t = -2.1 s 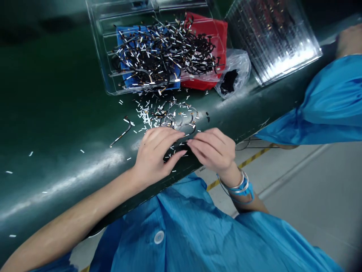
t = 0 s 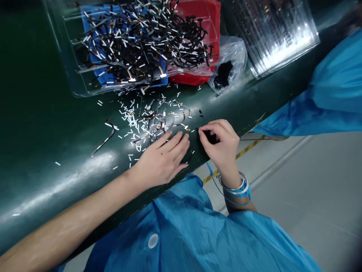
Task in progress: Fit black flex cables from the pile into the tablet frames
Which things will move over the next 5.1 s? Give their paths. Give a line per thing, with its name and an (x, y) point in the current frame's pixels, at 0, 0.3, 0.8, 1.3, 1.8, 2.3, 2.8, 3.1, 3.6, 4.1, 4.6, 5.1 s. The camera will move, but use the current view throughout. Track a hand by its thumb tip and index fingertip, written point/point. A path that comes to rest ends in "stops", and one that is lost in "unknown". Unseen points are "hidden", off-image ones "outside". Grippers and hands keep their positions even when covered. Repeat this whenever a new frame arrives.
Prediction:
left hand: (188, 163)/(190, 143) (188, 163)/(189, 143) (188, 162)/(189, 143) (188, 163)/(189, 142) (181, 151)/(182, 135) (183, 151)/(185, 130) stops
right hand: (203, 129)/(199, 132) (202, 130)/(199, 131) (190, 129)/(187, 132) (193, 137)/(184, 132) (196, 128)/(185, 124) (206, 122)/(198, 122) (202, 109)/(198, 112) (210, 115)/(207, 119) (203, 118)/(201, 122) (191, 127)/(185, 128) (196, 132)/(185, 126) (194, 134)/(183, 129)

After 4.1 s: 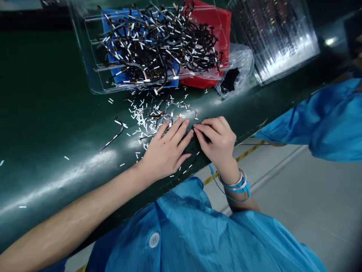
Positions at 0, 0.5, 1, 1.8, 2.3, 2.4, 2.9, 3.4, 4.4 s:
black flex cable: hidden (193, 129) (192, 134) (195, 167) (195, 176) (194, 177) (135, 187) (103, 163) (95, 166)
left hand: (190, 153)/(193, 131) (189, 152)/(192, 131) (189, 153)/(192, 131) (177, 141)/(195, 126) (170, 179)/(180, 167) (175, 183)/(182, 173) (136, 201)/(142, 188) (92, 179)/(105, 150) (63, 185)/(82, 136)
right hand: (198, 128)/(192, 129) (203, 133)/(193, 127) (200, 135)/(190, 130) (194, 180)/(189, 181) (192, 181)/(187, 185) (193, 183)/(188, 187) (142, 190)/(130, 196) (113, 166)/(100, 168) (101, 166)/(91, 170)

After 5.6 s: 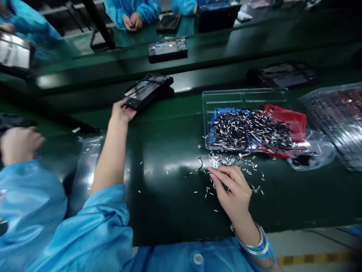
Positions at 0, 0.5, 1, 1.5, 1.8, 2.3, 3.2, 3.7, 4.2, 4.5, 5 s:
black tablet frame with silver plate: (146, 91) (143, 164) (167, 187) (167, 187) (167, 187) (167, 187) (167, 187) (167, 187) (148, 181) (142, 128) (106, 131)
black flex cable: (209, 171) (209, 193) (136, 206) (137, 193) (138, 193) (140, 189) (139, 181) (140, 186) (140, 186) (140, 186) hidden
left hand: (129, 99)/(130, 100) (139, 201)/(137, 195) outside (134, 214)/(140, 199) (132, 213)/(143, 199) (148, 216)/(148, 194) (152, 222)/(154, 195) (145, 221)/(142, 197) (134, 213)/(124, 189) (131, 135)/(128, 127) (170, 158)/(173, 149)
right hand: (213, 173)/(206, 169) (202, 185)/(201, 188) (140, 201)/(145, 191) (141, 183)/(140, 179) (142, 181)/(143, 181) (143, 177)/(147, 178) (150, 177)/(146, 171) (165, 185)/(161, 174) (185, 189)/(181, 179) (200, 170)/(198, 172) (202, 172)/(201, 175)

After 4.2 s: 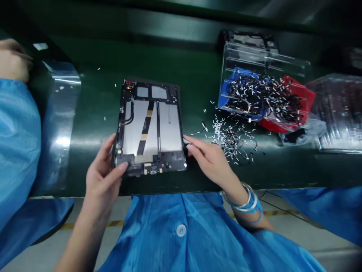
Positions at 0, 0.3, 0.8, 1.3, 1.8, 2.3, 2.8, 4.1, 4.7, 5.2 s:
black tablet frame with silver plate: (150, 127) (149, 56) outside stops
black tablet frame with silver plate: (249, 44) (249, 44) (249, 44) (249, 44) (249, 44) (249, 44) (249, 44) (203, 33) (172, 139) (178, 145)
black flex cable: (198, 132) (198, 132) (197, 135) (198, 141) (193, 136) (209, 131) (193, 137) hidden (206, 140) (153, 140)
left hand: (130, 159)/(117, 134) (128, 73)/(124, 58) (175, 112)/(180, 102) (193, 141)/(193, 150) (193, 137)/(191, 150) (191, 143)/(200, 138) (194, 147)/(198, 123) (180, 30)/(179, 30) (176, 192)/(179, 178) (134, 166)/(142, 155)
right hand: (189, 144)/(183, 137) (204, 132)/(200, 134) (205, 133)/(202, 138) (199, 137)/(199, 143) (198, 136)/(193, 137) (216, 131)/(210, 132) (195, 143)/(191, 147) (212, 147)/(209, 143) (205, 139)/(205, 136) (154, 135)/(153, 131)

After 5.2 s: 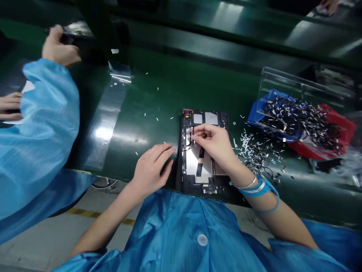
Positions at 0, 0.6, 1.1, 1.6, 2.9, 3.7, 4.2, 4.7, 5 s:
black tablet frame with silver plate: (205, 153) (205, 153) (205, 153) (205, 153) (205, 153) (202, 126) (206, 82) (209, 49) (180, 37)
black flex cable: (190, 141) (191, 141) (191, 141) (191, 137) (192, 133) (197, 106) hidden hidden hidden
left hand: (170, 160)/(179, 153) (169, 157)/(183, 151) (172, 159)/(184, 150) (186, 165)/(190, 149) (192, 166)/(194, 152) (177, 137)/(177, 120) unknown
right hand: (191, 136)/(190, 132) (193, 133)/(194, 135) (195, 132)/(196, 134) (193, 129)/(191, 125) (199, 139)/(192, 128) (241, 172)/(233, 161) (300, 185)/(292, 186) (285, 179)/(278, 179) (291, 183)/(284, 182)

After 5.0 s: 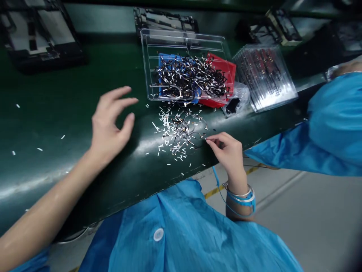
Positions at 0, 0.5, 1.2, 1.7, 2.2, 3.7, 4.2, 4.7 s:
black tablet frame with silver plate: (165, 23) (165, 23) (165, 23) (165, 23) (165, 23) (107, 14) (86, 41) (37, 106)
black flex cable: (203, 138) (207, 142) (197, 137) (167, 138) (174, 127) (175, 119) (178, 119) (176, 125)
left hand: (133, 115)/(139, 103) (202, 148)/(200, 143) (189, 140)/(192, 144) (165, 141)/(170, 139) (161, 134)/(162, 134) (85, 29)/(64, 11) unknown
right hand: (207, 139)/(204, 141) (211, 141)/(208, 143) (202, 133)/(203, 135) (170, 137)/(163, 135) (180, 129)/(170, 125) (179, 121)/(171, 120) (183, 120)/(175, 119) (179, 123)/(176, 124)

